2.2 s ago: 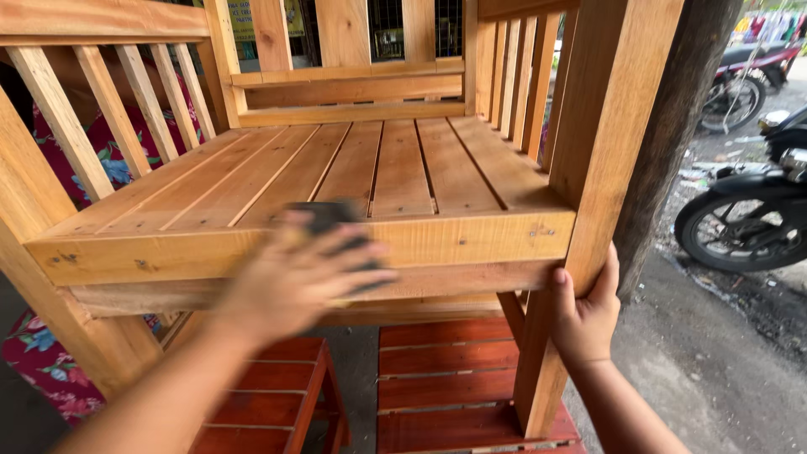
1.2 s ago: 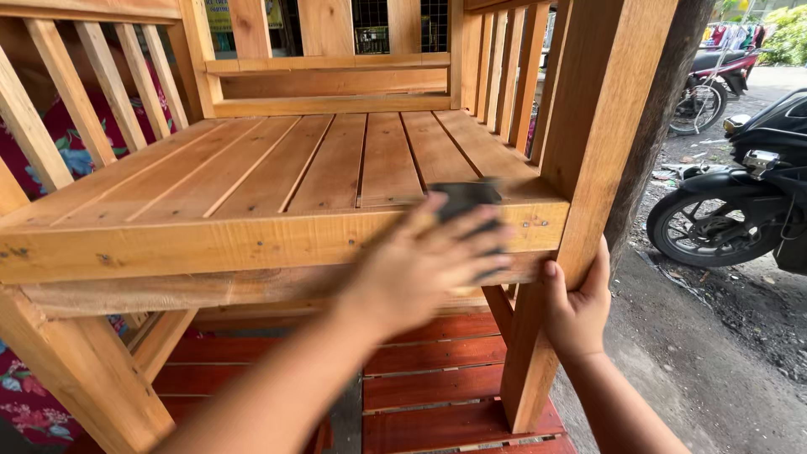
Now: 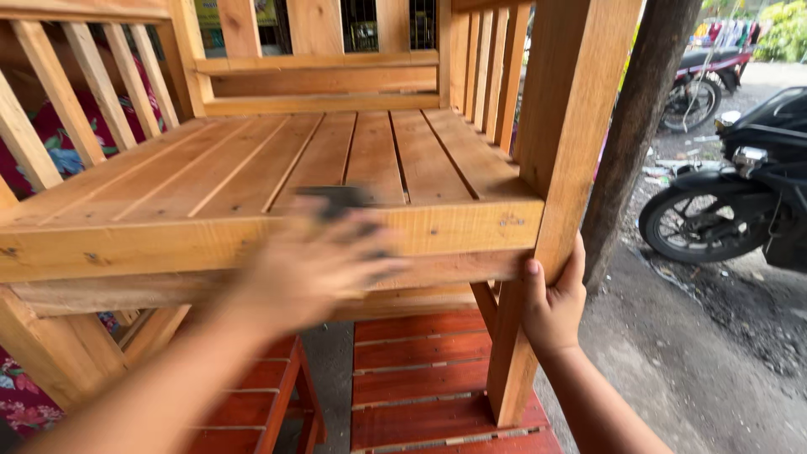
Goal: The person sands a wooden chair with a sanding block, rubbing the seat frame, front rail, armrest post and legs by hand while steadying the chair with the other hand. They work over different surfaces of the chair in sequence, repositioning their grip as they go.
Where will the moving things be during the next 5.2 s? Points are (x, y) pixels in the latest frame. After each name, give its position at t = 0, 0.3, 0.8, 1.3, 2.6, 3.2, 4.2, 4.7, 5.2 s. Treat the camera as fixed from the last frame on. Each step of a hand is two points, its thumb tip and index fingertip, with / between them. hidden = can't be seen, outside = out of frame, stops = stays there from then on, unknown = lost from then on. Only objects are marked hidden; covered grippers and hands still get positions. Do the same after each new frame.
dark sandpaper block: (340, 224) (441, 223) (326, 227) (206, 242) (478, 219) (426, 221) (402, 225) (325, 235) (186, 244)
left hand: (350, 268)/(396, 254) (424, 266)/(477, 252) (345, 265)/(389, 249) (221, 275)/(271, 263) (456, 259)/(500, 246) (410, 266)/(462, 251) (396, 272)/(440, 251) (351, 285)/(381, 256) (225, 282)/(260, 266)
right hand: (531, 260)/(572, 227) (532, 259)/(573, 227) (531, 259)/(572, 228) (534, 257)/(575, 226) (535, 256)/(578, 226) (540, 253)/(583, 222) (550, 249)/(590, 227) (564, 255)/(592, 225) (537, 253)/(578, 223)

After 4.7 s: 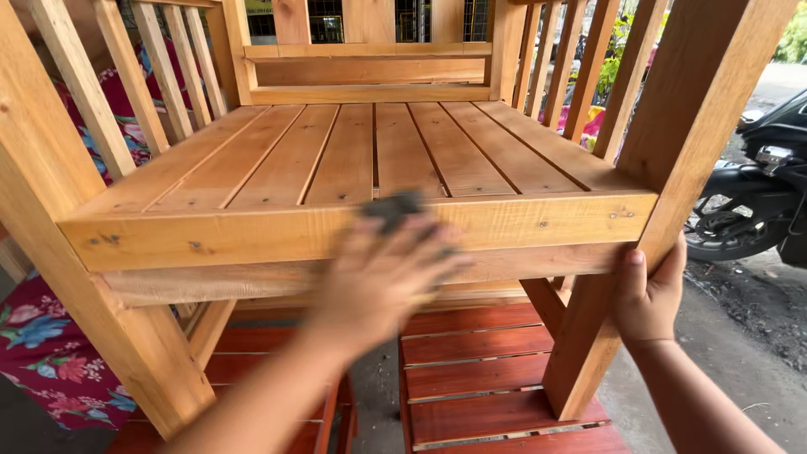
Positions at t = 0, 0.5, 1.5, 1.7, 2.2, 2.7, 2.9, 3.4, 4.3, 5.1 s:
dark sandpaper block: (406, 227) (264, 234) (112, 265) (154, 313) (165, 300) (225, 291) (305, 277) (277, 277) (527, 249) (398, 253)
left hand: (430, 278)/(467, 249) (298, 274)/(338, 257) (180, 296)/(200, 256) (204, 286)/(158, 251) (213, 292)/(193, 256) (277, 302)/(284, 265) (354, 295)/(354, 261) (321, 315)/(349, 287) (517, 285)/(565, 266) (393, 291)/(431, 275)
right hand: (634, 251)/(663, 221) (607, 248)/(650, 218) (607, 247)/(645, 216) (610, 248)/(648, 218) (615, 249)/(651, 220) (609, 249)/(645, 220) (608, 250)/(648, 221) (603, 252)/(642, 221) (605, 256)/(589, 247) (618, 256)/(587, 247)

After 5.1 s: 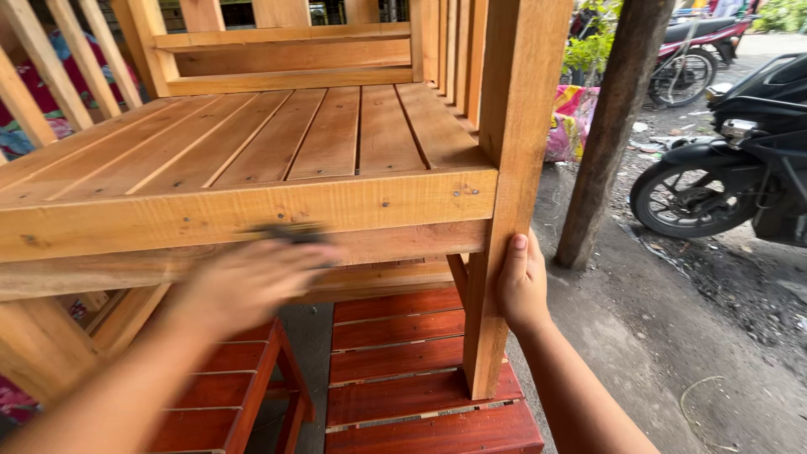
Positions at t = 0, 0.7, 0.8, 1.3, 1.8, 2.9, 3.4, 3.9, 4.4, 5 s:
dark sandpaper block: (293, 240) (292, 242) (246, 256) (315, 240) (379, 241) (243, 220) (256, 242) (243, 205) (217, 74) (225, 50)
wooden slatted armchair: (262, 136) (262, 136) (262, 136) (262, 136) (262, 136) (262, 136) (273, 154) (267, 137) (228, 54) (225, 42)
left hand: (290, 278)/(328, 260) (294, 273)/(327, 255) (253, 279)/(288, 255) (317, 269)/(351, 249) (379, 267)/(404, 240) (271, 275)/(297, 192) (306, 270)/(313, 224) (270, 268)/(298, 196) (224, 129)/(271, 70) (259, 86)/(279, 53)
right hand: (518, 234)/(498, 227) (520, 235)/(503, 228) (520, 236)/(502, 227) (525, 232)/(507, 238) (525, 232)/(508, 239) (345, 246)/(332, 188) (360, 277)/(344, 229) (377, 260)/(339, 194) (317, 106)/(305, 57) (313, 74)/(303, 22)

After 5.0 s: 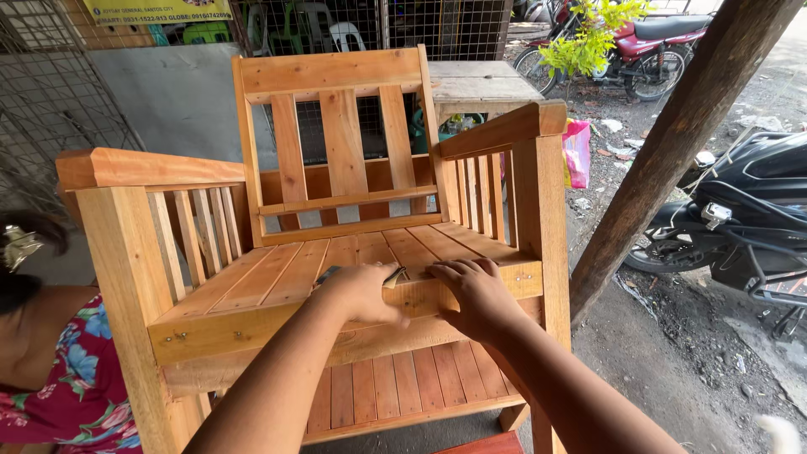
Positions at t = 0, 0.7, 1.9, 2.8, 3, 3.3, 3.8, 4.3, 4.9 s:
dark sandpaper block: (357, 276) (435, 285) (517, 213) (517, 240) (517, 197) (522, 221) (527, 251) (531, 282) (529, 277)
left hand: (399, 330)/(393, 264) (438, 253)/(446, 245) (476, 249)/(453, 259) stops
right hand: (440, 316)/(429, 268) (442, 296)/(436, 263) (525, 208)/(534, 178) (500, 246)/(544, 200) (497, 210)/(548, 164) (505, 223)/(545, 181) (510, 252)/(545, 210) (516, 275)/(544, 237) (514, 280)/(546, 239)

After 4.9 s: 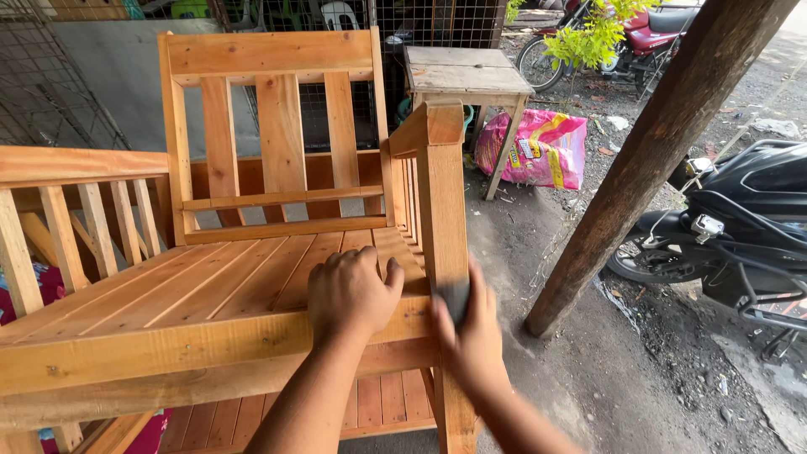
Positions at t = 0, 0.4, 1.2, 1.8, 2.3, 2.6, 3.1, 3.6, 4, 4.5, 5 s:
dark sandpaper block: (451, 301) (446, 269) (452, 312) (447, 261) (448, 284) (443, 192) (449, 283) (442, 166) (455, 351) (463, 330) (467, 371)
left hand: (392, 261)/(370, 273) (391, 260)/(369, 274) (392, 260)/(370, 274) (390, 262)/(370, 275) (389, 261)/(368, 276) (390, 263)/(368, 277) (388, 262)/(368, 275) (390, 296)/(371, 272) (390, 301)/(371, 280) (400, 297)/(380, 276) (398, 293)/(379, 277)
right hand: (434, 303)/(475, 258) (435, 285)/(472, 243) (438, 314)/(473, 277) (425, 260)/(471, 214) (434, 278)/(462, 241) (431, 194)/(458, 168) (436, 278)/(466, 246) (428, 174)/(458, 145) (443, 356)/(474, 318) (447, 335)/(487, 300) (448, 364)/(487, 332)

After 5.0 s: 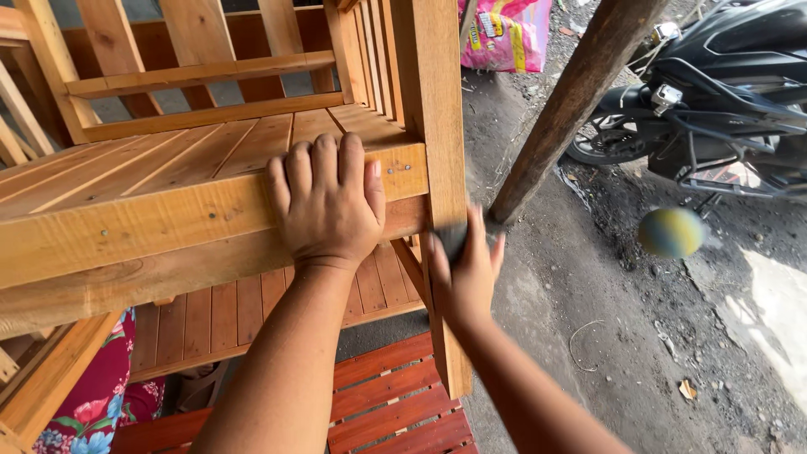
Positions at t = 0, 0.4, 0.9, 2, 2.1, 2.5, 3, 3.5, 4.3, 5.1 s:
dark sandpaper block: (450, 246) (452, 335) (440, 208) (448, 342) (450, 378) (442, 270) (446, 349) (430, 188) (442, 295) (431, 175)
left hand: (372, 162)/(346, 144) (367, 160)/(342, 140) (360, 162)/(336, 144) (348, 166)/(331, 143) (345, 165)/(328, 145) (347, 165)/(329, 141) (348, 166)/(328, 145) (347, 167)/(327, 149) (341, 170)/(322, 150) (352, 164)/(327, 148)
right hand: (430, 241)/(469, 205) (437, 332)/(471, 288) (422, 221)/(462, 179) (431, 342)/(463, 296) (432, 379)/(462, 331) (432, 266)/(463, 221) (443, 341)/(460, 302) (433, 196)/(453, 160) (436, 285)/(457, 242) (433, 170)/(465, 117)

